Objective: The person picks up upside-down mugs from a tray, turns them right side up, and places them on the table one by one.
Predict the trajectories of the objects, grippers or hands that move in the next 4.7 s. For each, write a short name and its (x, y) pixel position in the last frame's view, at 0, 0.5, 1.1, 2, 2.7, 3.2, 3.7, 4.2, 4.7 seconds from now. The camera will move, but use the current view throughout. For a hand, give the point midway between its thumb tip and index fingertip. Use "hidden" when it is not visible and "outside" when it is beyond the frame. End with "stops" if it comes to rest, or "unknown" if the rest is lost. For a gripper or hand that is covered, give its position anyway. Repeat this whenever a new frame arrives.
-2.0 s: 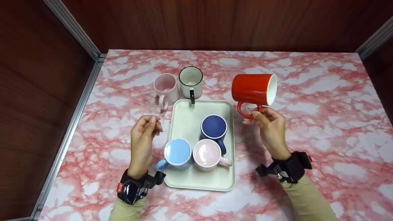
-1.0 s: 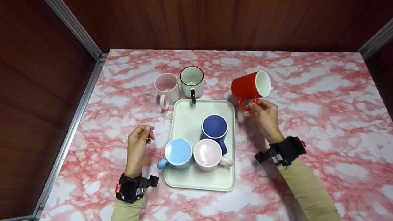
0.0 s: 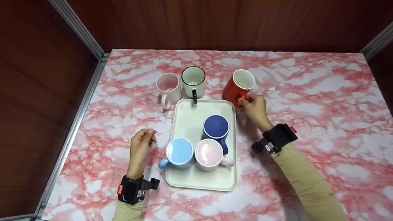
red mug: (239, 87) (238, 86) (232, 85) (221, 84) stops
left hand: (157, 129) (157, 129) (156, 131) (157, 131) (157, 132) (158, 132) (160, 129) (166, 129) (177, 130)
right hand: (242, 97) (240, 97) (234, 97) (223, 98) (222, 99) (228, 101) (233, 109) (238, 117) (238, 130)

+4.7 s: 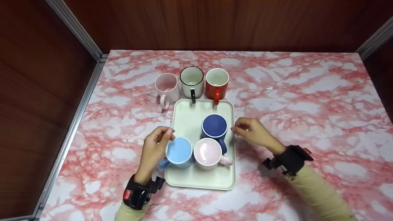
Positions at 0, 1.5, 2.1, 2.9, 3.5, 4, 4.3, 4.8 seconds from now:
dark blue mug: (214, 129) (214, 129) (215, 128) (218, 128) (221, 125) (225, 122) (229, 118) (236, 114)
left hand: (176, 129) (207, 141) (209, 143) (216, 145) (220, 144) (221, 145) (222, 145) (226, 145)
right hand: (237, 129) (226, 144) (230, 142) (235, 139) (238, 135) (239, 133) (242, 131) (247, 130)

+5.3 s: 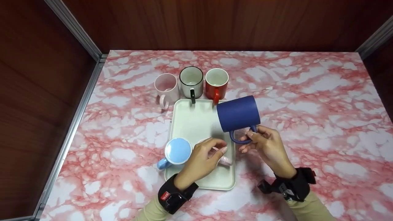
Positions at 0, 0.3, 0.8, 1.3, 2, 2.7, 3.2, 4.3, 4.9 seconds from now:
dark blue mug: (238, 114) (239, 114) (242, 115) (242, 115) (241, 114) (243, 115) (246, 114) (257, 114) (257, 109)
left hand: (230, 145) (231, 141) (236, 138) (239, 135) (239, 135) (245, 133) (248, 132) (263, 129) (263, 122)
right hand: (249, 131) (250, 132) (252, 134) (252, 135) (250, 134) (250, 135) (253, 134) (276, 131) (281, 127)

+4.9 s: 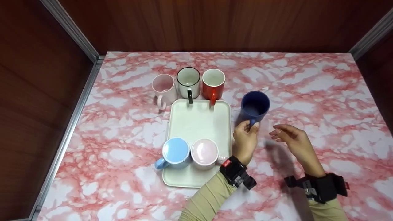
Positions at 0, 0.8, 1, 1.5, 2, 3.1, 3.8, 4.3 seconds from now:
dark blue mug: (254, 108) (248, 102) (246, 100) (241, 94) (238, 90) stops
left hand: (260, 121) (255, 113) (253, 110) (248, 103) (243, 100) (248, 102) (260, 112) (250, 119)

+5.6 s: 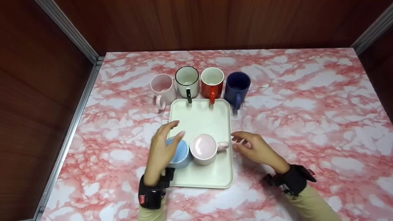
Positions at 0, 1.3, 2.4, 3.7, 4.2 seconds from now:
pink mug: (204, 149) (204, 150) (207, 148) (221, 124) (224, 122)
left hand: (184, 125) (163, 135) (174, 133) (225, 152) (226, 143)
right hand: (236, 138) (224, 146) (229, 145) (237, 138) (237, 138)

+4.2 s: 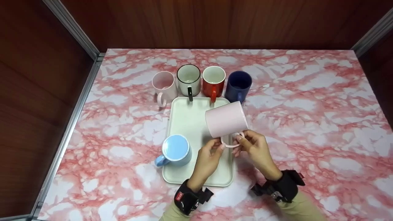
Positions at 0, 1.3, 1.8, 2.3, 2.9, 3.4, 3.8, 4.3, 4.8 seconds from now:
pink mug: (226, 120) (231, 121) (235, 121) (242, 118) (256, 111) (259, 106) (261, 102) (260, 98) (261, 94)
left hand: (227, 141) (232, 139) (236, 138) (245, 135) (257, 125) (260, 119) (262, 114) (263, 110) (264, 104)
right hand: (238, 137) (237, 140) (237, 141) (252, 142) (266, 138) (266, 138) (267, 138) (268, 138) (271, 138)

